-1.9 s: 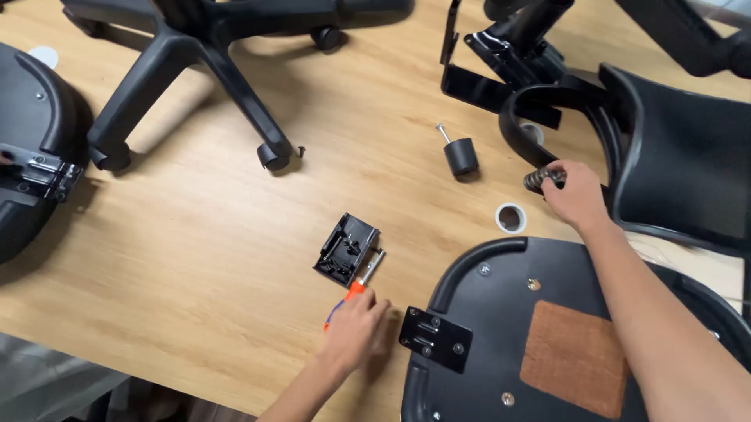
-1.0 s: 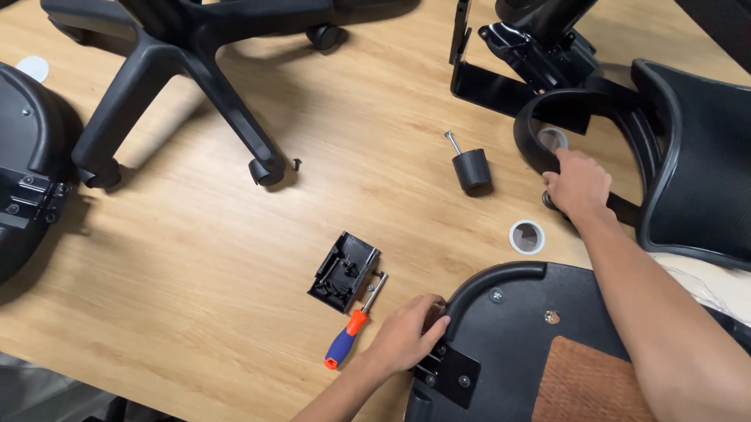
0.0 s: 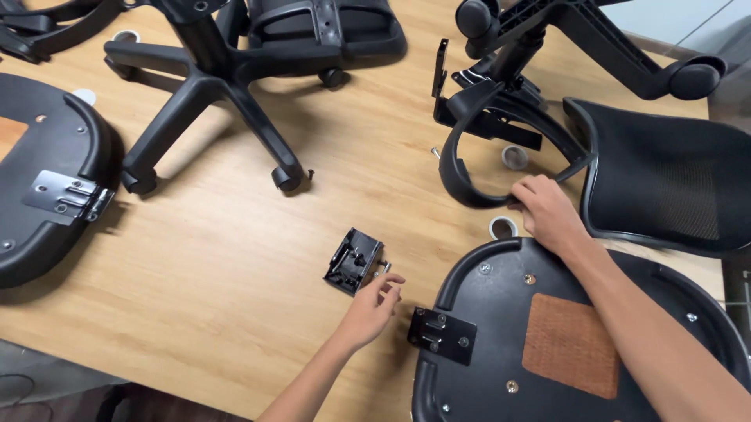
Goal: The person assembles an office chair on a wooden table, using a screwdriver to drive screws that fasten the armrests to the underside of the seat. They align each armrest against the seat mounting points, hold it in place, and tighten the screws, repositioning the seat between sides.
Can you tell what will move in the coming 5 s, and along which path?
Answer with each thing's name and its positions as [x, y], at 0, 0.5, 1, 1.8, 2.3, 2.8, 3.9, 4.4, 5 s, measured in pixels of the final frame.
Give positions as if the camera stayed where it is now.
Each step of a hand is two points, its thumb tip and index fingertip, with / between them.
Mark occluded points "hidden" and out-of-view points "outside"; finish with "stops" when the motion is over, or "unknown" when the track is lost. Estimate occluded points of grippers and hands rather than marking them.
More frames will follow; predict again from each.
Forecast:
black loop armrest: [507, 147] [463, 242] [448, 267] [395, 340] [430, 312] [412, 315] [401, 316] [404, 321] [435, 332]
black chair seat with brown patch: [571, 346] [571, 346] [571, 346] [571, 346] [571, 346] [571, 346] [595, 366] [632, 374] [691, 390]
left hand: [398, 289]/[403, 282] [387, 281]/[390, 271] [365, 273]/[378, 257] [340, 270]/[376, 252] [412, 256]/[421, 253] [423, 287]/[412, 258] [413, 288]/[411, 250] [422, 290]/[421, 253] [471, 314]/[464, 269]
right hand: [515, 208]/[514, 196] [495, 297]/[473, 283] [437, 341]/[428, 320] [444, 306]/[450, 271] [444, 286]/[466, 254] [457, 278]/[449, 276] [420, 351]/[439, 310] [447, 351]/[457, 302] [508, 375]/[516, 313]

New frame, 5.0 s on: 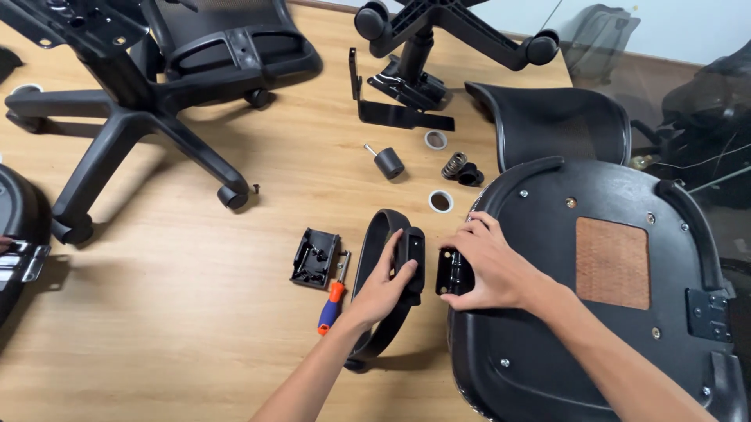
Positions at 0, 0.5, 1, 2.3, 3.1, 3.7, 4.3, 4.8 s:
black loop armrest: [386, 285] [407, 281] [407, 285] [415, 292] [409, 301] [418, 302] stops
left hand: [414, 264]/[401, 230] [420, 273]/[420, 241] [432, 289]/[421, 248] [441, 297]/[430, 255] [436, 279]/[425, 242] [419, 281]/[416, 258] [302, 262]/[299, 258] [300, 258]/[299, 262]
right hand: [450, 299]/[445, 246] [440, 303]/[436, 247] [436, 304]/[434, 249] [451, 315]/[436, 255] [436, 297]/[428, 244] [425, 272]/[418, 244] [318, 257]/[318, 249] [324, 259]/[325, 256]

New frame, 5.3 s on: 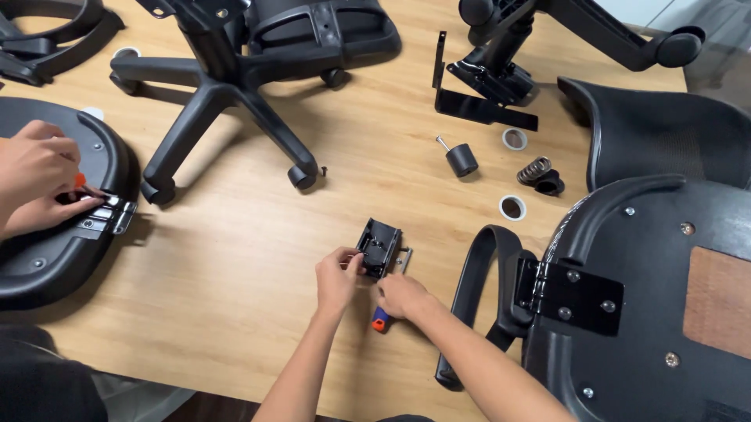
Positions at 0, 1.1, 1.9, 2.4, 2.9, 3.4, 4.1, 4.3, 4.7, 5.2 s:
orange and blue screwdriver: [386, 302] [426, 247] [629, 254] [697, 264] [709, 250] [704, 248] [656, 238] [648, 238] [632, 239] [596, 230]
small black screw: [357, 254] [392, 246] [552, 233] [564, 240] [567, 246] [572, 253] [563, 256] [564, 257] hidden hidden
left hand: [360, 255]/[360, 254] [390, 248]/[390, 247] [541, 230]/[549, 222] [553, 243]/[564, 227] [561, 247]/[574, 236] [565, 256]/[580, 246] [558, 265]/[566, 248] [559, 269]/[565, 254] [573, 258]/[579, 236] [605, 264]/[604, 234]
right hand: [381, 301]/[383, 299] [430, 264]/[435, 253] [651, 280]/[630, 241] [725, 283]/[729, 249] outside [736, 247]/[750, 232] [648, 238]/[676, 211] [634, 241]/[663, 216] [618, 251]/[644, 217] [606, 287]/[623, 238]

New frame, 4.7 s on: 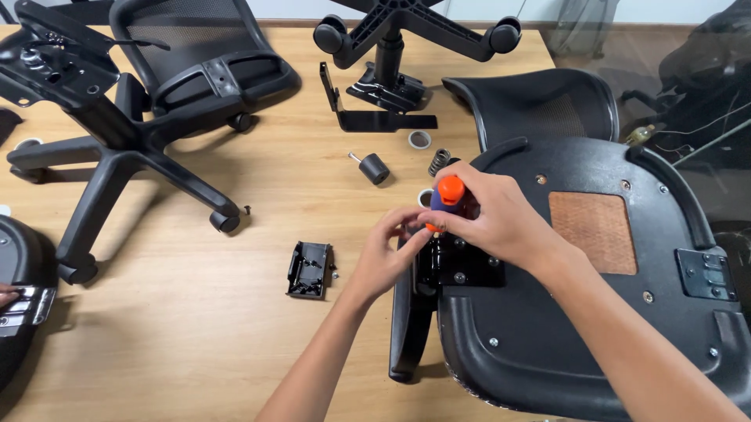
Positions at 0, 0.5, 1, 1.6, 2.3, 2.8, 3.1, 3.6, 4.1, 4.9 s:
orange and blue screwdriver: [444, 206] [432, 207] [440, 204] [352, 199] [397, 269] [396, 274] [382, 241] [356, 136] [340, 86] [339, 107]
black loop armrest: [412, 307] [412, 307] [412, 307] [412, 307] [409, 317] [409, 288] [394, 266] [343, 184] [311, 129] [328, 148]
black chair seat with brown patch: [586, 266] [586, 266] [586, 266] [586, 266] [585, 275] [582, 280] [569, 270] [500, 254] [442, 255] [456, 255]
left hand: [428, 235]/[430, 216] [438, 232]/[435, 208] [440, 231]/[435, 208] [366, 205]/[376, 207] [428, 275]/[423, 267] [428, 279]/[422, 274] [410, 248]/[402, 251] [379, 155]/[372, 152] [350, 114]/[342, 112] [350, 131]/[344, 127]
right hand: [426, 219]/[442, 187] [449, 252]/[447, 208] [459, 241]/[435, 192] [455, 250]/[442, 220] [671, 226]/[682, 226] [681, 221]/[684, 251] [677, 225]/[686, 259] [651, 261]/[623, 291] [581, 311]/[583, 351] [368, 138]/[376, 106]

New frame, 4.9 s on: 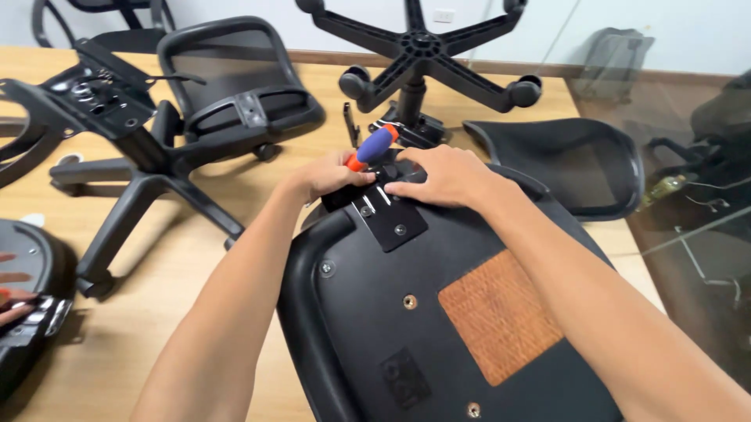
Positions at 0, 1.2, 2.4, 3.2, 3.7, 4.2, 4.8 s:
orange and blue screwdriver: [365, 155] [357, 160] [304, 256] [420, 145] [486, 143] [525, 183] [541, 196]
black loop armrest: [352, 190] [332, 209] [408, 186] [574, 195] [607, 239] [642, 286] [671, 291]
black chair seat with brown patch: [469, 316] [470, 333] [511, 347] [509, 329] [490, 335] [498, 342] [506, 357]
left hand: [373, 179]/[368, 174] [369, 181]/[373, 179] [343, 257]/[323, 249] [448, 168]/[420, 161] [503, 174]/[467, 161] [541, 212]/[503, 193] [561, 223]/[519, 201]
right hand: [390, 193]/[400, 160] [370, 176]/[374, 180] [431, 173]/[444, 186] [552, 174]/[548, 201] [600, 227]/[586, 249] [626, 282]/[607, 303] [647, 303]/[620, 316]

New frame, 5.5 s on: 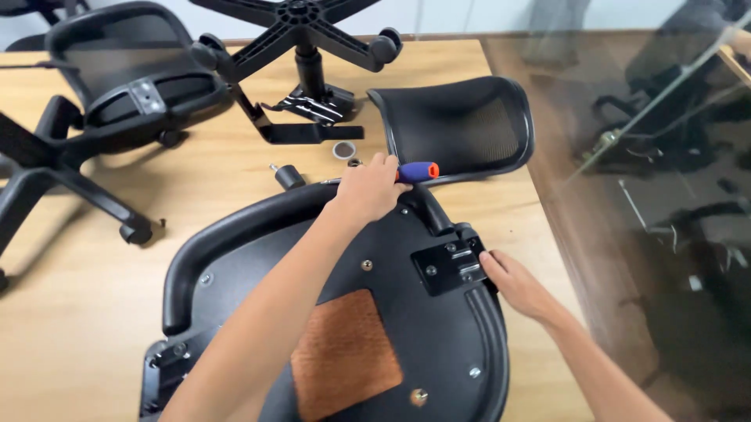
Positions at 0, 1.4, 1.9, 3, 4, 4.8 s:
orange and blue screwdriver: [408, 173] [526, 270] [531, 262] [585, 262] [560, 288] [555, 300]
black loop armrest: [474, 244] [498, 334] [504, 335] [520, 352] [516, 379] [520, 377]
black chair seat with brown patch: [334, 328] [331, 355] [339, 355] [332, 360] stops
left hand: [409, 188]/[390, 171] [532, 286]/[499, 282] [537, 277]/[507, 280] [512, 292]/[501, 292] [522, 326]/[514, 321] [542, 334]/[530, 331]
right hand: [484, 255]/[475, 263] [497, 290]/[488, 279] [543, 259]/[521, 260] [594, 247]/[583, 244] [556, 287]/[554, 269] [553, 315]/[556, 271]

